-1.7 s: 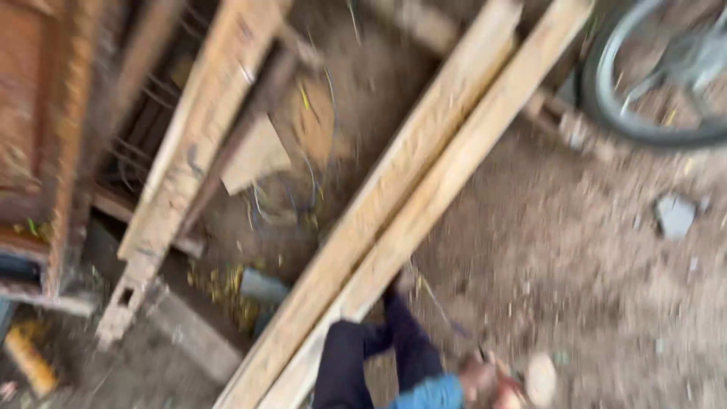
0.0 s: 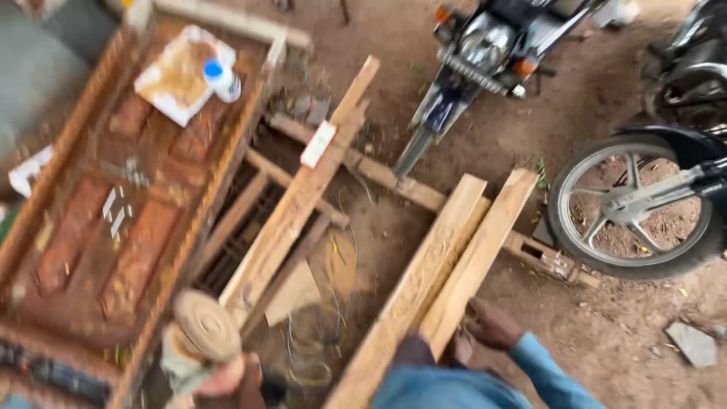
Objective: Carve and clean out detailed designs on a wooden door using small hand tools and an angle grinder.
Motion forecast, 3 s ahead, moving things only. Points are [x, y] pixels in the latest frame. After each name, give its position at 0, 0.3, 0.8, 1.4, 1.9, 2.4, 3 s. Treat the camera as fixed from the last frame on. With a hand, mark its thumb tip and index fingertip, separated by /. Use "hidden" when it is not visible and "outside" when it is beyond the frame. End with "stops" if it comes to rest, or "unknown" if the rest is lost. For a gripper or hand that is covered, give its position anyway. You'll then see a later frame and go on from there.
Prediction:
orange and black angle grinder with sanding disc: hidden [250, 308] [293, 187] [308, 95] [275, 57] outside outside
right hand: [462, 328]/[463, 313] [445, 306]/[443, 294] [423, 210]/[423, 204] [324, 90]/[322, 97] outside outside outside

